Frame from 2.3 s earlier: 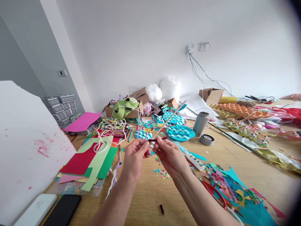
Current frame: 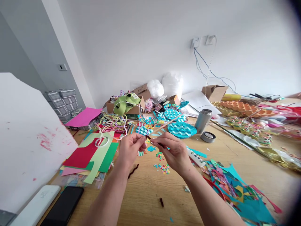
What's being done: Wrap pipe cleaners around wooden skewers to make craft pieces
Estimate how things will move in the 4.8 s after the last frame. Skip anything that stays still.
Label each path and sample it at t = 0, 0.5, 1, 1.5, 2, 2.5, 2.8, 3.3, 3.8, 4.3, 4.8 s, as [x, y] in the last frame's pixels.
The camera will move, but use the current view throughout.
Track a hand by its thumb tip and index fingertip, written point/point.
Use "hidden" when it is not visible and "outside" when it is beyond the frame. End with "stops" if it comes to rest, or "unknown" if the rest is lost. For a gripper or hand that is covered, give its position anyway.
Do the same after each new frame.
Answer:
wooden skewer: [164, 126] [160, 122] [166, 128] [169, 130] [171, 130] [175, 129] [171, 131] [178, 153] [180, 153] [176, 151] [165, 126]
dark brown pipe cleaner: [149, 137] [155, 139] [159, 144] [154, 142] [153, 141] [155, 144] [150, 137] [165, 142] [166, 142] [162, 142] [153, 138]
left hand: [148, 137]/[147, 141] [145, 135]/[146, 137] [150, 139]/[152, 142] [150, 140]/[149, 144] [152, 141]/[151, 147] [154, 143]/[153, 149] [150, 139]/[149, 140] [160, 149]/[162, 151] [161, 150]/[164, 149] [157, 148]/[161, 149] [150, 138]/[150, 142]
right hand: [155, 144]/[148, 143] [172, 138]/[156, 132] [155, 139]/[158, 146] [156, 141]/[155, 145] [154, 143]/[152, 145] [155, 145]/[154, 147] [162, 142]/[160, 136] [163, 137]/[166, 144] [165, 134]/[169, 142] [162, 136]/[165, 143] [158, 143]/[154, 142]

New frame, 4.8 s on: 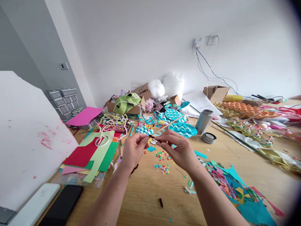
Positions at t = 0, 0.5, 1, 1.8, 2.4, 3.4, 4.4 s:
wooden skewer: [166, 126] [174, 130] [172, 130] [173, 131] [173, 134] [182, 162] [161, 129]
dark brown pipe cleaner: [153, 138] [159, 140] [156, 141] [156, 144] [156, 138] [165, 153] [151, 139]
left hand: [150, 137]/[150, 142] [152, 142]/[155, 140] [154, 140]/[153, 147] [155, 146]/[156, 151] [153, 142]/[153, 143] [159, 155]/[162, 157] [149, 140]/[148, 144]
right hand: [158, 143]/[154, 142] [167, 133]/[163, 146] [157, 144]/[162, 150] [158, 145]/[156, 147] [168, 140]/[173, 149] [166, 146]/[170, 150] [157, 142]/[157, 146]

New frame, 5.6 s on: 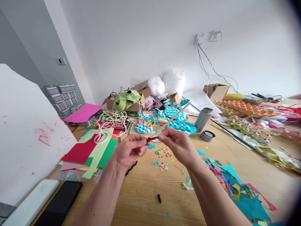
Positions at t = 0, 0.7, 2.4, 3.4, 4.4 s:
wooden skewer: [168, 122] [173, 132] [165, 137] [163, 128] [165, 124]
right hand: [158, 136]/[160, 141] [168, 129]/[168, 136] [157, 140]/[157, 145] [157, 136]/[157, 141] [158, 134]/[159, 139]

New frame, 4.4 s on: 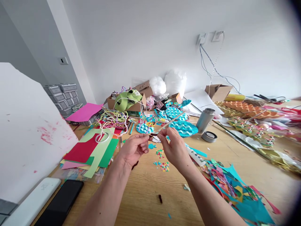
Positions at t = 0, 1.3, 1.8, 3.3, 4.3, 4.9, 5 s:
left hand: [151, 137]/[149, 139] [152, 137]/[157, 135] [155, 139]/[156, 141] [154, 138]/[157, 138] [155, 138]/[152, 141] [157, 139]/[154, 141] [157, 139]/[154, 141]

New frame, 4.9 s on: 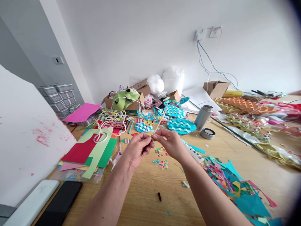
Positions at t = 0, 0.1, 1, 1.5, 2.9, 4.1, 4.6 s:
wooden skewer: [159, 122] [159, 123] [159, 122] [161, 124] [161, 123] [163, 127] [171, 122]
dark brown pipe cleaner: [151, 139] [152, 139] [151, 137] [154, 138] [154, 142] [157, 144] [161, 136]
left hand: [154, 138]/[151, 140] [155, 137]/[152, 140] [156, 136]/[151, 140] [158, 139]/[154, 141] [158, 139]/[155, 141] [160, 141]/[163, 147] [160, 142]/[163, 147]
right hand: [152, 135]/[153, 140] [152, 134]/[153, 140] [155, 134]/[155, 139] [155, 135]/[155, 140] [154, 134]/[156, 140] [159, 130]/[162, 137] [164, 124]/[168, 133]

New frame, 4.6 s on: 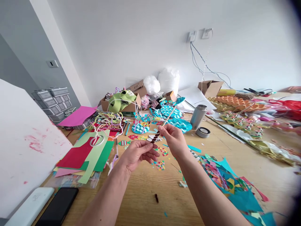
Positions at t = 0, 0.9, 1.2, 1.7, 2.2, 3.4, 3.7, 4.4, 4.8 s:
wooden skewer: [165, 123] [170, 119] [168, 120] [168, 121] [157, 122] [164, 124] [203, 114] [163, 195] [163, 195]
dark brown pipe cleaner: [156, 137] [160, 136] [158, 137] [159, 136] [148, 140] [157, 140] [149, 147] [134, 161] [144, 176]
left hand: [154, 144]/[158, 148] [157, 147]/[157, 144] [155, 148]/[157, 146] [153, 148]/[155, 145] [149, 136]/[150, 144] [158, 143]/[155, 154] [156, 144]/[155, 156] [130, 149]/[140, 154] [142, 157]/[151, 158]
right hand: [158, 126]/[163, 134] [167, 123]/[167, 129] stops

